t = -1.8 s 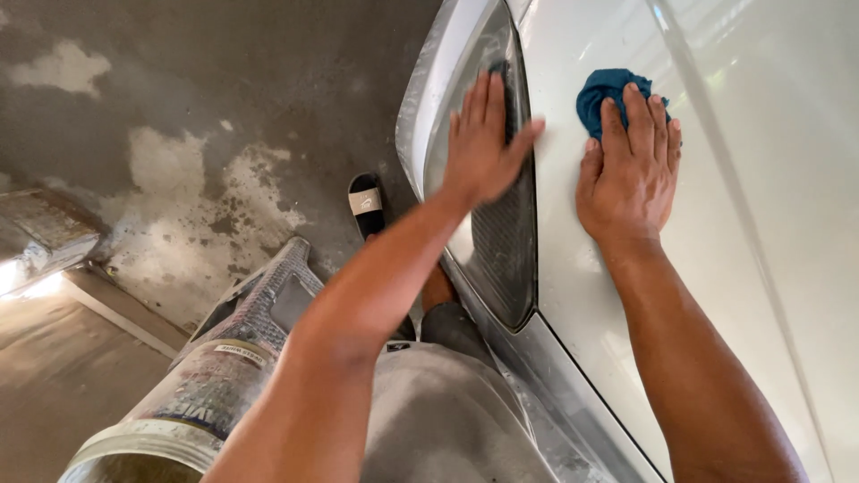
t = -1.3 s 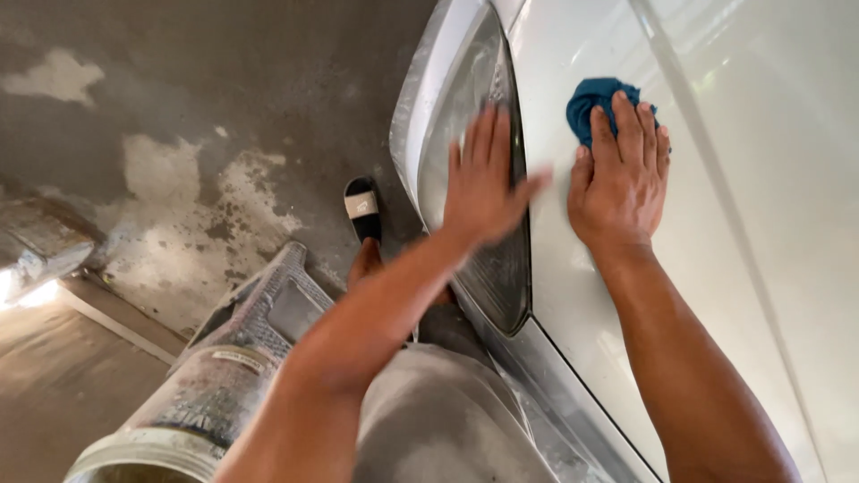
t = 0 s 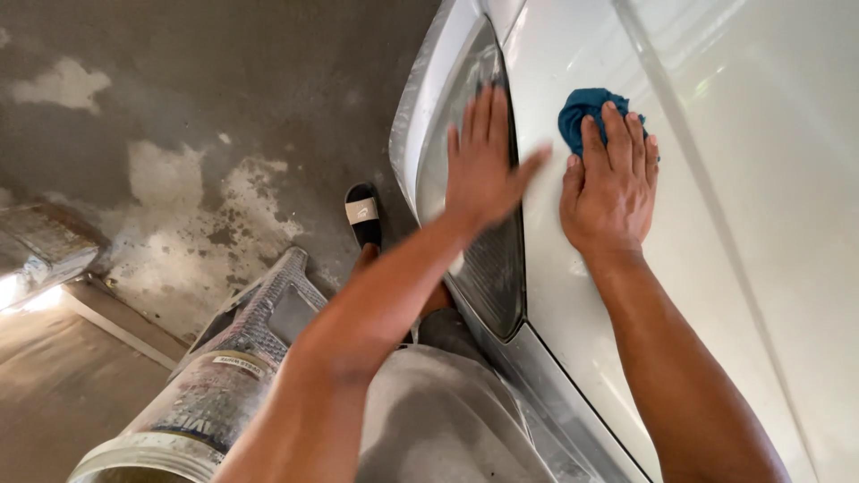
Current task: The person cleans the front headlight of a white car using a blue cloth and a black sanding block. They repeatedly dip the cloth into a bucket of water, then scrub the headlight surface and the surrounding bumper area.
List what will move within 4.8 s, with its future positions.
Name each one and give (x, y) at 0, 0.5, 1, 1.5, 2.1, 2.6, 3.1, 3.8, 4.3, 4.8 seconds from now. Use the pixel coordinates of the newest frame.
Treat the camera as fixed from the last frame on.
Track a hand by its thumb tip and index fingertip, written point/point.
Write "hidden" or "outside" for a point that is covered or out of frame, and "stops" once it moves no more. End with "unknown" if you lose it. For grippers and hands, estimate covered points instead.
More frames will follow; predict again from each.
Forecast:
black sanding block: (489, 99) (481, 72) (457, 133) (452, 191) (440, 193) (434, 217) (426, 215) (421, 184) (422, 215) (452, 216)
left hand: (550, 148)/(495, 90) (519, 95)/(477, 62) (490, 168)/(454, 123) (487, 247)/(447, 189) (473, 242)/(437, 190) (468, 268)/(433, 213) (457, 268)/(423, 211) (447, 221)/(417, 176) (447, 256)/(418, 209) (488, 290)/(454, 219)

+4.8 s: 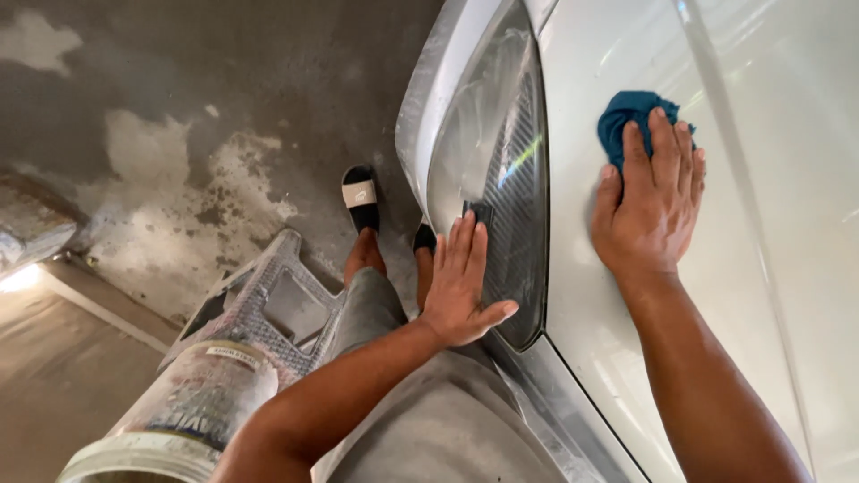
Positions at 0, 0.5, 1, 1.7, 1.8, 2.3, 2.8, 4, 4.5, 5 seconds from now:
blue cloth: (639, 127) (639, 127) (629, 130) (588, 80) (549, 43) (449, 181) (534, 46) (526, 249) (485, 211) (390, 238)
black sanding block: (475, 223) (499, 205) (506, 171) (477, 200) (473, 199) (346, 203) (327, 221) (306, 247) (322, 340) (235, 469)
left hand: (512, 304)/(477, 226) (542, 290)/(511, 206) (551, 259)/(509, 175) (481, 242)/(480, 200) (469, 244)/(472, 197) (340, 224)/(340, 193) (320, 242)/(322, 209) (289, 264)/(303, 226) (316, 362)/(320, 313) (236, 482)/(220, 454)
right hand: (614, 165)/(634, 129) (619, 167)/(638, 124) (606, 176)/(626, 133) (572, 117)/(580, 73) (524, 72)/(533, 30) (428, 213)/(432, 192) (472, 79)/(481, 57) (484, 326)/(493, 282) (457, 314)/(449, 293) (327, 400)/(321, 389)

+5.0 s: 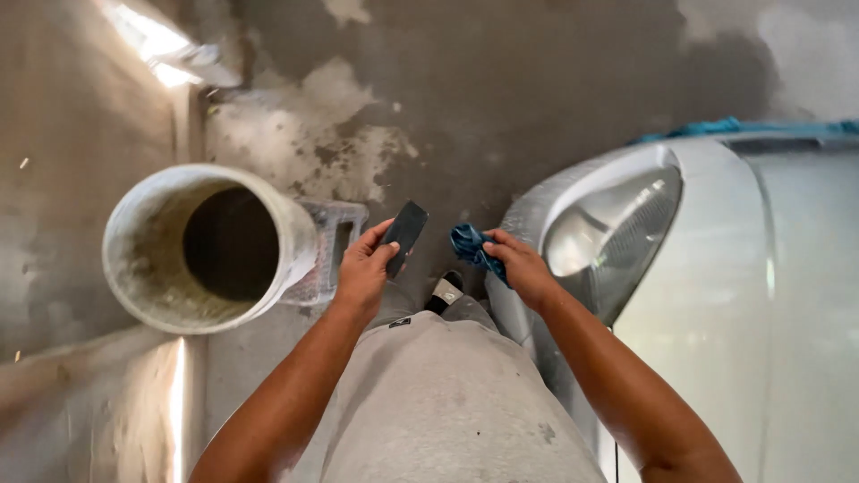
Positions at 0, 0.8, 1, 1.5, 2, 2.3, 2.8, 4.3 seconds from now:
blue cloth: (476, 250) (262, 214) (262, 214) (262, 214) (262, 214) hidden hidden (270, 230)
black sanding block: (401, 237) (146, 360) (147, 360) (167, 334) (165, 289) (147, 295) (147, 309) (155, 270)
left hand: (396, 245)/(400, 222) (142, 370)/(138, 349) (146, 370)/(143, 350) (168, 345)/(159, 333) (170, 299)/(164, 287) (147, 305)/(143, 289) (147, 320)/(141, 304) (162, 278)/(157, 265)
right hand: (487, 247)/(477, 244) (274, 249)/(270, 239) (247, 264)/(245, 254) (222, 249)/(216, 233) (256, 262)/(260, 247) (235, 256)/(235, 236) (250, 281)/(262, 271) (242, 231)/(238, 217)

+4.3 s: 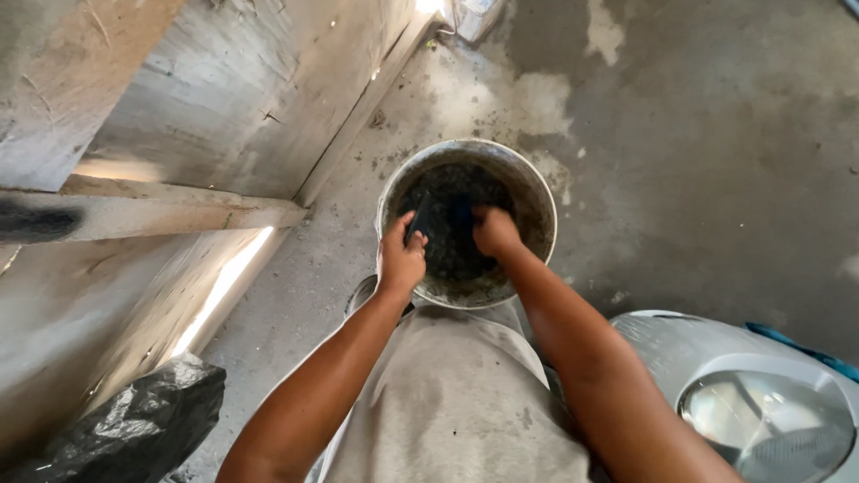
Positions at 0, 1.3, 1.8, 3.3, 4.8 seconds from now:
blue cloth: (464, 215) (477, 235) (511, 192) (596, 311) (765, 428)
black sanding block: (416, 220) (458, 218) (480, 224) (598, 314) (769, 386)
left hand: (420, 233)/(418, 215) (452, 222)/(456, 206) (475, 231)/(479, 211) (589, 318)/(609, 302) (767, 386)/(772, 381)
right hand: (477, 219)/(477, 202) (476, 243)/(470, 211) (515, 164)/(511, 173) (638, 353)/(668, 334) (793, 431)/(823, 430)

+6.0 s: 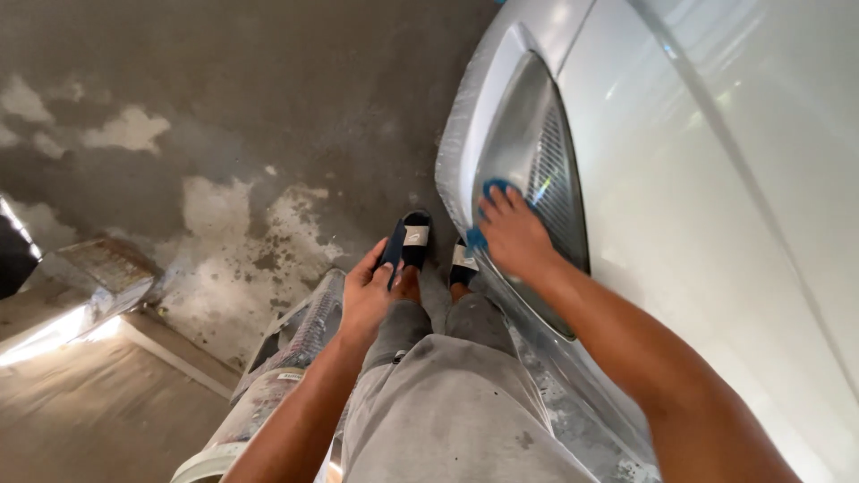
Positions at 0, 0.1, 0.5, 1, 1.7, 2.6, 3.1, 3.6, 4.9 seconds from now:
blue cloth: (494, 211) (515, 240) (631, 157) (648, 152) (649, 149) (643, 150) (649, 149) (653, 143) (621, 110)
black sanding block: (392, 252) (413, 241) (530, 166) (541, 158) (552, 149) (556, 184) (554, 192) (563, 206) (535, 103)
left hand: (389, 266)/(391, 242) (410, 254)/(411, 230) (541, 197)/(528, 166) (573, 192)/(541, 152) (595, 183)/(550, 145) (612, 233)/(562, 178) (610, 233)/(560, 184) (614, 256)/(570, 202) (571, 121)/(530, 94)
right hand: (495, 237)/(486, 221) (521, 281)/(505, 257) (631, 189)/(627, 148) (643, 173)/(637, 155) (640, 170)/(634, 150) (635, 169)/(632, 148) (612, 172)/(632, 153) (624, 169)/(633, 148) (596, 141)/(599, 120)

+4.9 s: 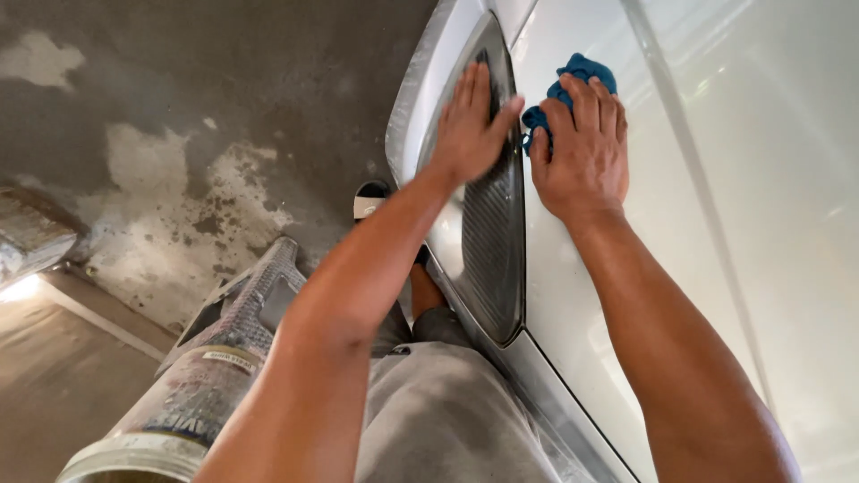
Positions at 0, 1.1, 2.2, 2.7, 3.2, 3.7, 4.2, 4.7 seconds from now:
black sanding block: (481, 76) (495, 67) (466, 84) (448, 162) (445, 224) (443, 220) (431, 173) (427, 149)
left hand: (518, 104)/(477, 64) (547, 109)/(496, 58) (496, 100)/(463, 71) (486, 211)/(445, 156) (487, 276)/(447, 217) (474, 272)/(437, 212) (461, 214)/(429, 163) (453, 164)/(423, 136)

